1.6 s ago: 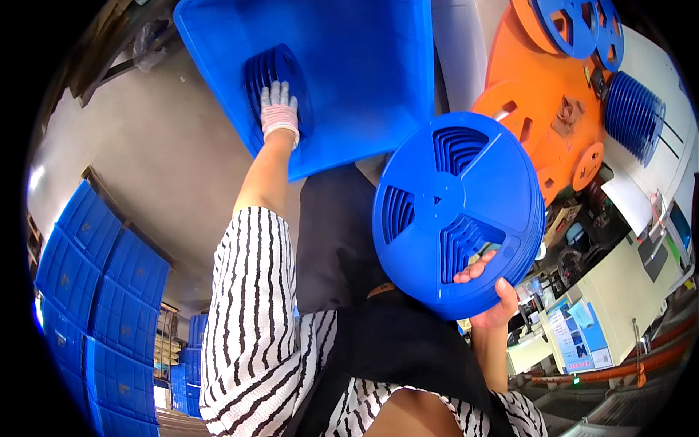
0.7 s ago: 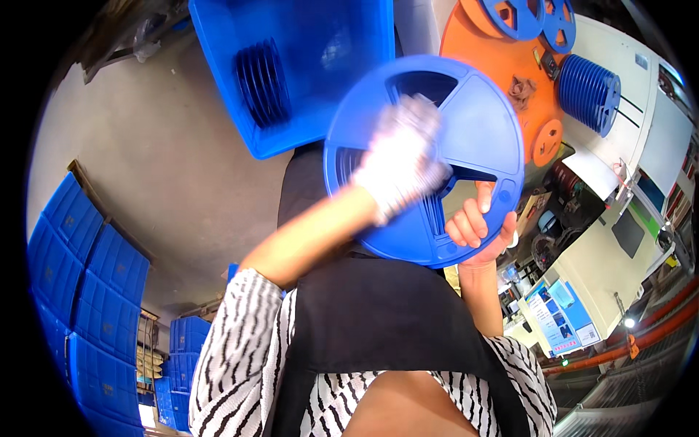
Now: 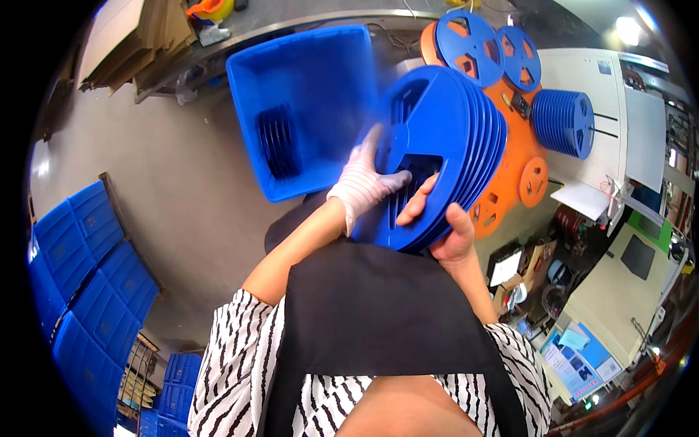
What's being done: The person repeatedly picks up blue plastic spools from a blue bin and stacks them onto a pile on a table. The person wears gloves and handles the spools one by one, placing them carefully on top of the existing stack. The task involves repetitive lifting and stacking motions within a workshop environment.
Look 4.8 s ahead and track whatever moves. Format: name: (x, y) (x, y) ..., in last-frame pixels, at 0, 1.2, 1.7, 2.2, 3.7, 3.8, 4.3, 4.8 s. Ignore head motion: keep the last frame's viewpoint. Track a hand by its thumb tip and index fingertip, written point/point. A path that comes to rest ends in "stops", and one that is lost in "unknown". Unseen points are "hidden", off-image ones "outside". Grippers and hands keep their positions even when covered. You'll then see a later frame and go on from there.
stack of blue plastic spools: (442, 158) (454, 155) (449, 153) (423, 174) (426, 177) (426, 176) (426, 176) (441, 175)
blue plastic spool: (410, 153) (231, 141) (258, 136) (310, 153) (312, 131) stops
left hand: (406, 174)/(378, 128) (216, 178)/(260, 133) (255, 150)/(281, 136) (304, 150)/(319, 151) (314, 163)/(313, 150) (316, 162)/(315, 149) (334, 132)/(326, 122) (342, 165)/(328, 152)
right hand: (459, 210)/(426, 185) (550, 236)/(523, 229) (548, 232)/(524, 226) (516, 191)/(492, 199) (507, 186)/(483, 196) (507, 185)/(483, 196) (509, 190)/(481, 198) (527, 196)/(501, 200)

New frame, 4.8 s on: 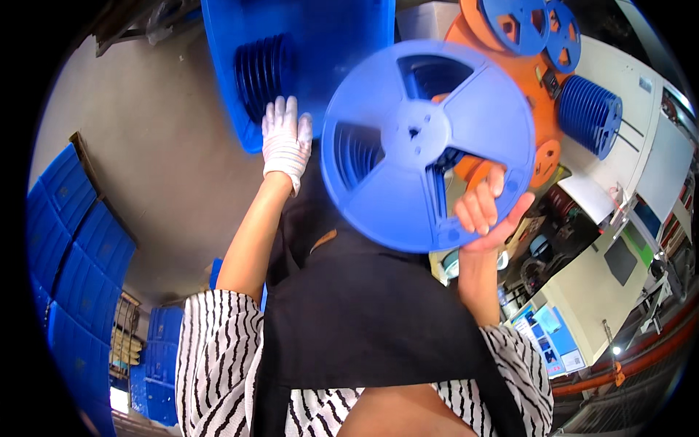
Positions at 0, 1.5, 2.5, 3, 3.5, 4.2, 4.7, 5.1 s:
stack of blue plastic spools: (426, 144) (465, 151) (458, 122) (424, 151) (464, 167) (473, 129) (477, 119) (486, 126)
blue plastic spool: hidden (182, 129) (240, 95) (288, 119) (284, 170) (311, 156) (289, 118) (257, 178)
left hand: (306, 115)/(292, 99) (166, 181)/(217, 122) (275, 114)/(276, 87) (309, 166)/(307, 108) (310, 174)/(338, 122) (438, 199)/(491, 114) (403, 94)/(406, 33) (432, 151)/(405, 61)
right hand: (534, 195)/(500, 192) (546, 241)/(537, 213) (554, 231)/(534, 173) (459, 185)/(444, 156) (514, 221)/(494, 187) (547, 290)/(500, 212) (591, 274)/(572, 200) (527, 282)/(484, 175)

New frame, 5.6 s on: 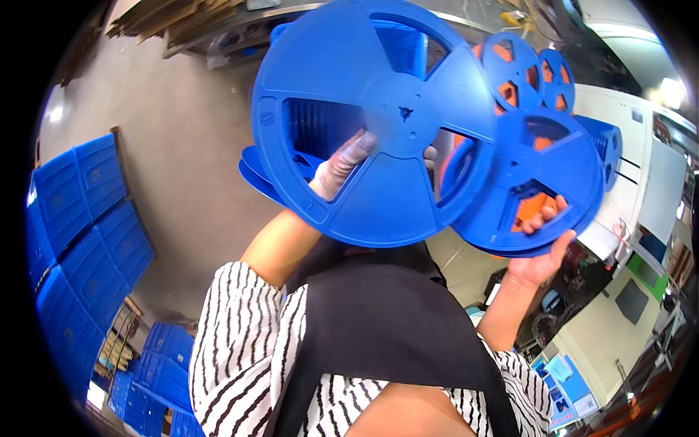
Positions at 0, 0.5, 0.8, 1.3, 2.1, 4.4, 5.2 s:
stack of blue plastic spools: (522, 180) (497, 173) (513, 180) (507, 176) (482, 173) (524, 189) (521, 175)
blue plastic spool: (268, 175) (274, 195) (289, 203) (320, 222) (322, 197) (274, 215) (294, 211)
blue plastic spool: (388, 118) (398, 136) (416, 144) (328, 210) (344, 183) (279, 196) (295, 190)
blue plastic spool: hidden hidden hidden hidden (482, 170) (407, 134) (410, 152)
left hand: (371, 137)/(421, 128) (373, 152)/(428, 140) (382, 153)/(384, 175) (378, 195)/(427, 142) (467, 174)/(496, 128) (399, 164)/(449, 154) (331, 134)/(384, 128)
right hand: (575, 236)/(560, 198) (506, 192)/(512, 171) (500, 194)/(509, 178) (560, 252)/(552, 219) (556, 262)/(544, 228) (523, 195)/(531, 176) (522, 191)/(525, 177)

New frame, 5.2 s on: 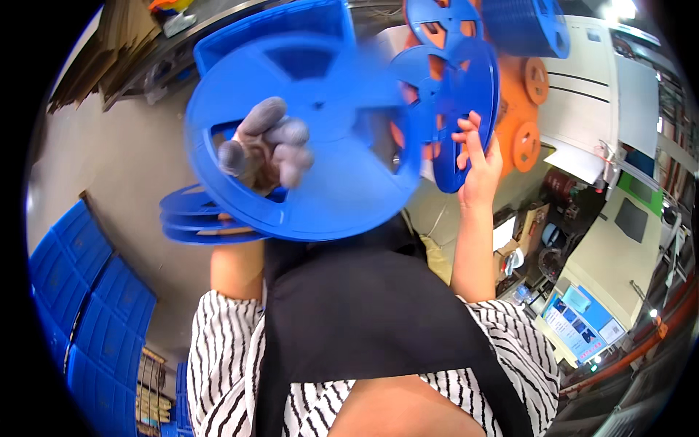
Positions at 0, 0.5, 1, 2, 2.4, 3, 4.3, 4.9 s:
stack of blue plastic spools: (467, 115) (434, 91) (415, 94) (441, 87) (442, 86) (291, 114) (326, 145) (316, 79)
blue plastic spool: (213, 227) (244, 239) (262, 194) (258, 207) (268, 218) (238, 234) (271, 172) (308, 94)
blue plastic spool: (208, 208) (242, 220) (275, 181) (273, 193) (282, 203) (231, 213) (282, 163) (314, 91)
blue plastic spool: (311, 129) (239, 200) (290, 166) (289, 179) (297, 187) (240, 186) (292, 157) (322, 88)
left hand: (222, 142)/(278, 114) (292, 118)/(292, 100) (422, 137)/(418, 67) (424, 143)/(401, 102) (396, 111)/(392, 92) (299, 124)/(377, 98) (332, 132)/(346, 129) (320, 126)/(320, 115)
right hand: (473, 132)/(474, 116) (538, 165)/(517, 159) (553, 206)/(520, 207) (568, 198)/(547, 197) (572, 200)/(548, 193) (498, 189)/(472, 134) (322, 196)/(328, 139) (320, 121)/(326, 101)

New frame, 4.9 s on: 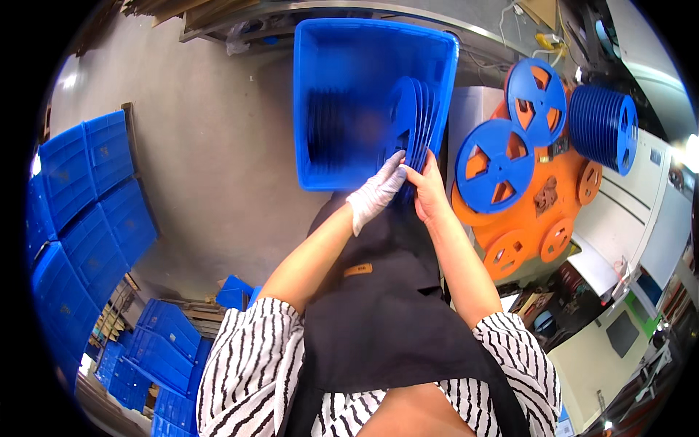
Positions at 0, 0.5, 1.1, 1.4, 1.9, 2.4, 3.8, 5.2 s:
stack of blue plastic spools: (424, 133) (366, 119) (374, 120) (374, 120) (374, 120) (374, 120) (374, 120) hidden
blue plastic spool: (400, 131) (352, 127) hidden hidden hidden hidden hidden hidden
blue plastic spool: (407, 131) (359, 127) hidden hidden hidden hidden hidden hidden
blue plastic spool: (415, 132) (366, 127) hidden hidden hidden hidden hidden hidden
blue plastic spool: (495, 166) (495, 166) (495, 166) (492, 168) (559, 171) (545, 104) (547, 109) (439, 160)
blue plastic spool: (536, 102) (536, 102) (536, 102) (536, 102) (536, 102) (536, 102) (532, 104) (451, 178)
left hand: (401, 169)/(402, 154) (364, 138)/(358, 131) (353, 154)/(352, 135) (355, 147)/(352, 127) (379, 160)/(385, 150) (354, 153)/(354, 146) (321, 161)/(328, 160) (457, 194)/(462, 138)
right hand: (402, 165)/(413, 144) (362, 135)/(369, 130) (399, 161)/(401, 147) (446, 179)/(469, 162) (496, 166)/(514, 162) (506, 119)/(519, 112) (506, 119)/(520, 117) (544, 231)/(520, 223)

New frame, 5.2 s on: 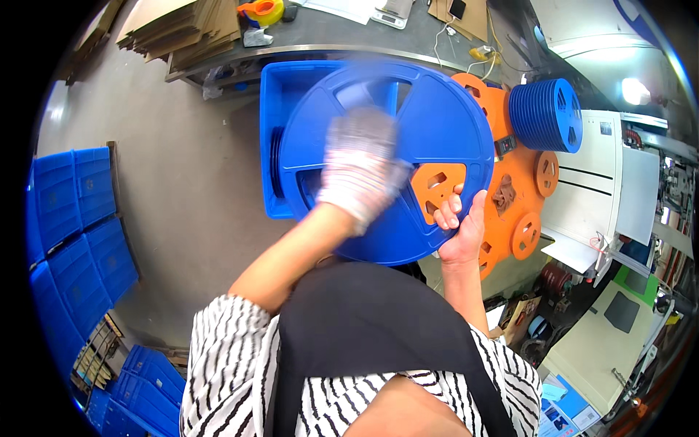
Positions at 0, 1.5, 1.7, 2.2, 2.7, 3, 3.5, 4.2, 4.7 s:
blue plastic spool: (387, 162) (244, 167) (248, 160) (214, 167) (326, 164) (331, 183) (325, 196) (313, 177) (279, 175)
blue plastic spool: (393, 166) (462, 167) (457, 162) (446, 150) (363, 153) (343, 185) (331, 188) (320, 164) (414, 120)
left hand: (395, 169)/(389, 122) (226, 186)/(269, 155) (223, 182)/(267, 152) (200, 195)/(236, 156) (302, 202)/(350, 176) (327, 231)/(373, 200) (325, 250)/(368, 207) (301, 176)/(349, 158) (291, 171)/(317, 161)
right hand: (486, 191)/(460, 187) (537, 233)/(520, 205) (532, 230)/(515, 202) (530, 227)/(509, 197) (471, 202)/(460, 179) (418, 190)/(477, 153) (430, 140)/(435, 127) (416, 169)/(424, 154) (423, 193)/(434, 183)

